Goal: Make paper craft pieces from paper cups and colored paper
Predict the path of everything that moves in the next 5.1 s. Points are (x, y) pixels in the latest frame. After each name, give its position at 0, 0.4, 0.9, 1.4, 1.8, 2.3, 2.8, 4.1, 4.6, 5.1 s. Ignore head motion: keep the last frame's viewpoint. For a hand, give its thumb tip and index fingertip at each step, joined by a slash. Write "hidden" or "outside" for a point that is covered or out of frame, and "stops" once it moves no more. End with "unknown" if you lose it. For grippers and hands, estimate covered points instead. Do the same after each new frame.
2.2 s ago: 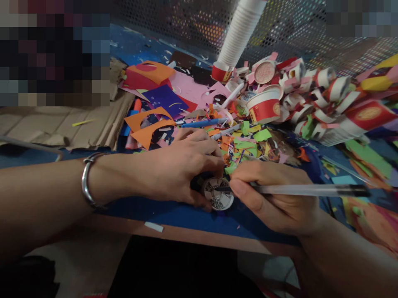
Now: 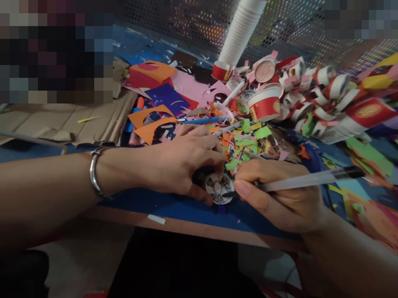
paper cup bottom with pen drawing: (220, 188) (220, 188) (220, 188) (219, 188) (222, 174) (231, 153) (239, 144) (237, 139) stops
clear pen with black cap: (295, 182) (295, 169) (294, 173) (300, 167) (351, 155) (284, 154) (298, 155) (335, 169) (324, 172) (327, 175)
left hand: (213, 204)/(217, 178) (212, 205)/(220, 176) (211, 205)/(220, 175) (214, 208)/(219, 177) (216, 193)/(219, 162) (230, 170)/(226, 135) (256, 156)/(237, 139) (241, 128)/(241, 138) (243, 127)/(240, 140) (244, 133)/(238, 146)
right hand: (238, 182)/(241, 195) (241, 169)/(242, 183) (240, 170)/(239, 185) (245, 165)/(243, 179) (290, 137)/(277, 146) (251, 138)/(248, 135) (257, 132)/(255, 132) (277, 138)/(267, 132) (268, 146)/(256, 142) (271, 148)/(257, 146)

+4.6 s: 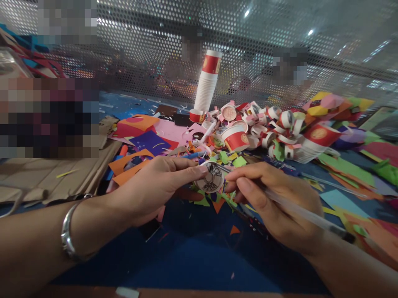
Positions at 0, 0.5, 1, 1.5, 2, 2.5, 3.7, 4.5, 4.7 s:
clear pen with black cap: (292, 207) (295, 210) (299, 211) (299, 211) (297, 214) (296, 212) (298, 218) stops
left hand: (214, 167)/(215, 179) (216, 173)/(215, 185) (215, 175)/(212, 190) (211, 170)/(212, 181) stops
right hand: (239, 183)/(228, 181) (241, 185)/(229, 184) (243, 184)/(232, 186) (244, 184)/(233, 186) (243, 186)/(231, 188) (241, 185)/(229, 187) (243, 189)/(230, 189) stops

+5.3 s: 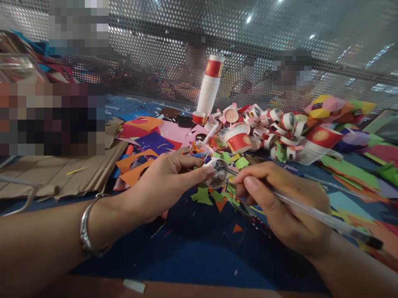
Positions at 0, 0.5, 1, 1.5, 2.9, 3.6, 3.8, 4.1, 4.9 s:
paper cup bottom with pen drawing: (216, 174) (217, 174) (217, 175) (217, 175) (217, 168) (220, 173) (219, 175) (218, 174) (209, 167)
clear pen with black cap: (302, 208) (302, 210) (297, 216) (300, 209) (270, 181) (273, 180) (273, 181) (272, 182) (266, 184)
left hand: (217, 170)/(216, 181) (217, 170)/(216, 181) (218, 170)/(218, 182) (218, 171)/(219, 179) (216, 167)/(215, 169) (220, 174)/(216, 172) (220, 176)/(218, 173) (219, 175)/(215, 174) (216, 164)/(208, 160)
right hand: (244, 184)/(234, 186) (246, 185)/(234, 186) (244, 187)/(233, 189) (247, 184)/(235, 185) (234, 166)/(234, 160) (234, 170)/(234, 160) (232, 169)/(233, 162) (231, 172)/(234, 164) (225, 170)/(227, 166)

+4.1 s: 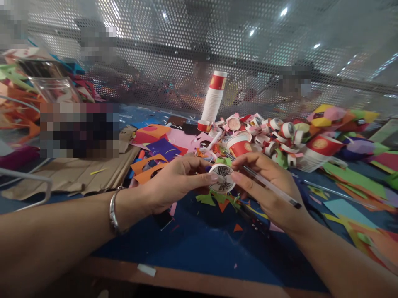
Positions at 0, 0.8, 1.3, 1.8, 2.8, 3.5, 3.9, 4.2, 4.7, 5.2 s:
paper cup bottom with pen drawing: (221, 178) (213, 171) (212, 172) (220, 171) (269, 125) hidden hidden hidden hidden hidden
clear pen with black cap: (269, 185) (265, 186) (266, 183) (270, 177) (254, 194) stops
green paper and cup craft piece: hidden hidden hidden hidden hidden (258, 140) (257, 141) (256, 139) (261, 110) (263, 110)
left hand: (222, 177)/(218, 176) (218, 167)/(212, 164) (218, 170)/(213, 166) (215, 159)/(211, 160) (207, 192)/(205, 192) (208, 186)/(211, 185) (207, 188)/(211, 186) (204, 188)/(209, 186) (205, 189)/(211, 188) (208, 194)/(213, 196)
right hand: (232, 175)/(235, 168) (226, 173)/(229, 170) (233, 170)/(233, 168) (234, 165)/(235, 163) (288, 108)/(290, 107) (274, 136)/(272, 133) (259, 141)/(255, 133) (262, 137)/(260, 132) (262, 109)/(265, 106) (248, 136)/(244, 132)

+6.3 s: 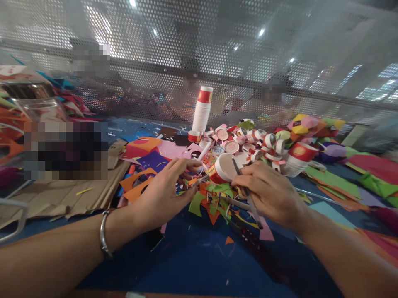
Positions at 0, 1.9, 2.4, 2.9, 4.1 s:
clear pen with black cap: (239, 204) (239, 204) (239, 204) (239, 204) (231, 215)
cut-off red and white paper cup: (223, 170) (305, 147) stops
left hand: (194, 185)/(201, 168) (201, 219)/(204, 224) (202, 217)/(207, 220) (200, 206)/(205, 208) (210, 99)/(208, 93)
right hand: (245, 182)/(230, 185) (326, 137)/(332, 134) unknown

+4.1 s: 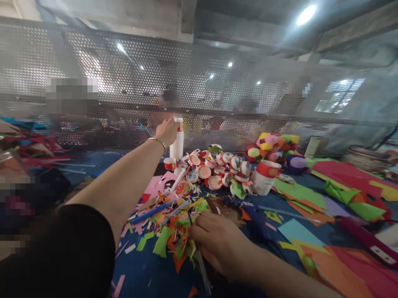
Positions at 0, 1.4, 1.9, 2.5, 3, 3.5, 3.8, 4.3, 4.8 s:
clear pen with black cap: (201, 261) (200, 262) (184, 284) stops
whole red and white paper cup: (178, 127) (180, 123) (170, 200) (164, 207) (163, 200) (156, 200) (169, 213) (176, 228) (174, 216)
dark scissors: (230, 296) (230, 296) (230, 296) (230, 296) (230, 296) (229, 264) (217, 254) (192, 239) (191, 239)
left hand: (182, 132)/(179, 126) (174, 111)/(173, 113) (156, 188)/(163, 189) (154, 202)/(159, 195) (152, 196)/(159, 194) (148, 194)/(149, 184) (163, 212)/(169, 207) (169, 221)/(175, 223) (162, 216)/(173, 209)
right hand: (200, 242)/(191, 242) (199, 239)/(187, 238) (192, 244)/(183, 243) (202, 232)/(196, 228) (207, 283)/(222, 272) (221, 258)/(232, 265) (209, 236)/(223, 245) (191, 241)/(201, 249) (190, 238)/(190, 243)

